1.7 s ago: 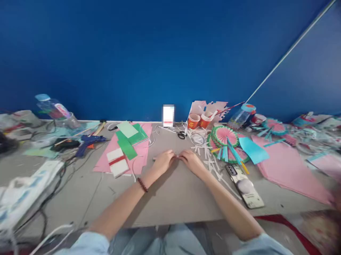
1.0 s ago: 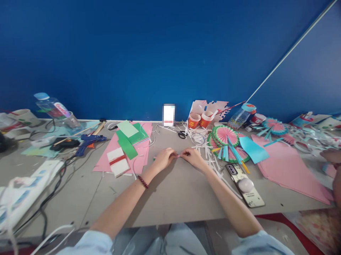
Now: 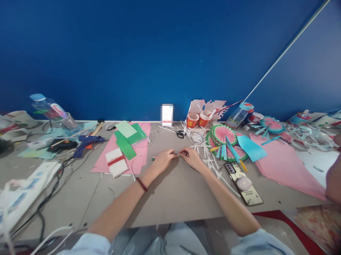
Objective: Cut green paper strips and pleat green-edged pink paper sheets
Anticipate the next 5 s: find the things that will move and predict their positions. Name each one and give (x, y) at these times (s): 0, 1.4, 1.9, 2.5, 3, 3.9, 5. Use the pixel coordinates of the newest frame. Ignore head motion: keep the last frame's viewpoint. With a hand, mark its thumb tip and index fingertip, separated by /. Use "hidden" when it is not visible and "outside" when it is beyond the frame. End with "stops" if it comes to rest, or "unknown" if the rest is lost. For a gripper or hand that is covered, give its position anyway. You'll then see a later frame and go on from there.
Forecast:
pleated green-edged pink paper: (177, 155) (174, 156) (173, 157) (171, 156) stops
left hand: (173, 157)/(179, 159) (175, 156)/(175, 158) (177, 156)/(174, 157) (165, 160)/(169, 161) (167, 167)/(171, 160) (165, 166)/(170, 159) (164, 167)/(169, 160)
right hand: (180, 154)/(180, 154) (180, 160)/(176, 159) (180, 160)/(176, 160) (179, 163)/(175, 160) stops

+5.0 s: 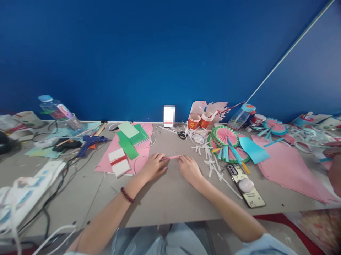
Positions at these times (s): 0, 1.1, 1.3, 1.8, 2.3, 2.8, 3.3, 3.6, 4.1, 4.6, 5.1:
left hand: (166, 167)/(171, 160) (162, 165)/(164, 163) (163, 169)/(167, 162) (162, 169)/(165, 161) (162, 167)/(165, 162) (161, 167)/(165, 162) (157, 162)/(162, 162) (157, 164)/(164, 162) (157, 164)/(164, 162) (156, 162)/(161, 163) (158, 162)/(159, 163)
right hand: (181, 164)/(177, 160) (179, 166)/(175, 159) (180, 166)/(175, 159) (180, 166)/(175, 159) (179, 165)/(175, 159) (179, 166)/(169, 158) (179, 166)/(170, 158) (179, 166)/(172, 158) stops

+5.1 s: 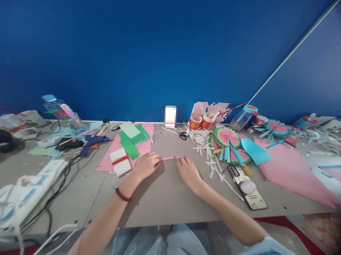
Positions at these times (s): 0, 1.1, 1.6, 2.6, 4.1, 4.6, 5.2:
left hand: (159, 162)/(160, 163) (163, 163)/(166, 161) (162, 159)/(163, 160) (161, 157)/(162, 157) (159, 156)/(162, 151) stops
right hand: (182, 166)/(175, 158) (181, 166)/(176, 160) (182, 162)/(177, 158) (184, 157)/(181, 152) stops

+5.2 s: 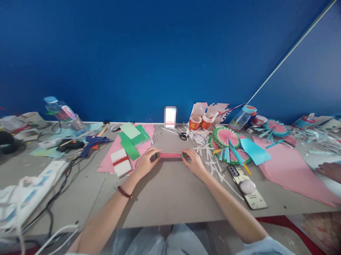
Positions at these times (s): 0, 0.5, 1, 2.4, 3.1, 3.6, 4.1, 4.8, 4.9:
pleated green-edged pink paper: (171, 155) (170, 157) (171, 158) (170, 163) (169, 163) (173, 162) stops
left hand: (159, 157)/(162, 152) (158, 157)/(162, 151) (158, 157)/(161, 154) (170, 171)/(174, 159) (167, 164)/(170, 162) (174, 178)/(172, 165) (166, 166)/(170, 158) (171, 174)/(171, 157) (168, 166)/(170, 156)
right hand: (184, 157)/(180, 153) (184, 158)/(180, 152) (185, 157)/(179, 153) (179, 165)/(171, 163) (173, 169)/(169, 168) (173, 168)/(172, 167) (177, 164)/(172, 159) (180, 168)/(174, 159) (183, 167)/(174, 158)

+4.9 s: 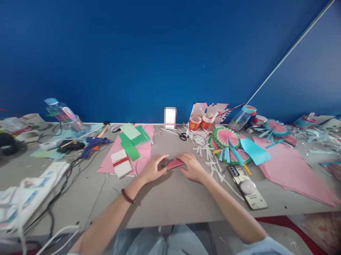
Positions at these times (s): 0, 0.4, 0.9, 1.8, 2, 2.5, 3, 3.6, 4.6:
pleated green-edged pink paper: (175, 164) (175, 160) (169, 143) (156, 131) stops
flat pink paper sheet: hidden hidden hidden hidden hidden (141, 149) (140, 146) (131, 141) (167, 158)
left hand: (168, 167)/(170, 156) (154, 151)/(156, 155) (151, 151)/(154, 148) (162, 159)/(164, 162) (162, 160)/(164, 164) (161, 159)/(162, 164) (160, 157)/(161, 161) (159, 158)/(161, 160) (161, 157)/(154, 143)
right hand: (183, 167)/(175, 158) (182, 163)/(176, 157) (175, 146)/(171, 141) (149, 140)/(147, 141) (148, 141)/(147, 142) (149, 141)/(148, 142) (144, 135)/(143, 135) (143, 129)/(142, 130) (189, 163)/(189, 159)

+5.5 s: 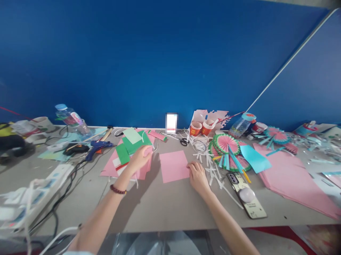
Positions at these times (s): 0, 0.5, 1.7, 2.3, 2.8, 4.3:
light green paper piece: (133, 135) (133, 134) (168, 169) (168, 162) (165, 160) (164, 159)
black-handled scissors: (182, 141) (182, 141) (182, 141) (182, 141) (182, 141) (188, 133)
left hand: (151, 152)/(153, 147) (139, 142)/(138, 140) (159, 157)/(160, 159) (160, 155)/(159, 154) (166, 162)/(164, 163) (164, 163)/(162, 158)
right hand: (192, 171)/(187, 168) (192, 171)/(187, 168) (189, 169)/(186, 169) (178, 168)/(180, 175) (182, 152)/(179, 154) (186, 134)/(187, 137)

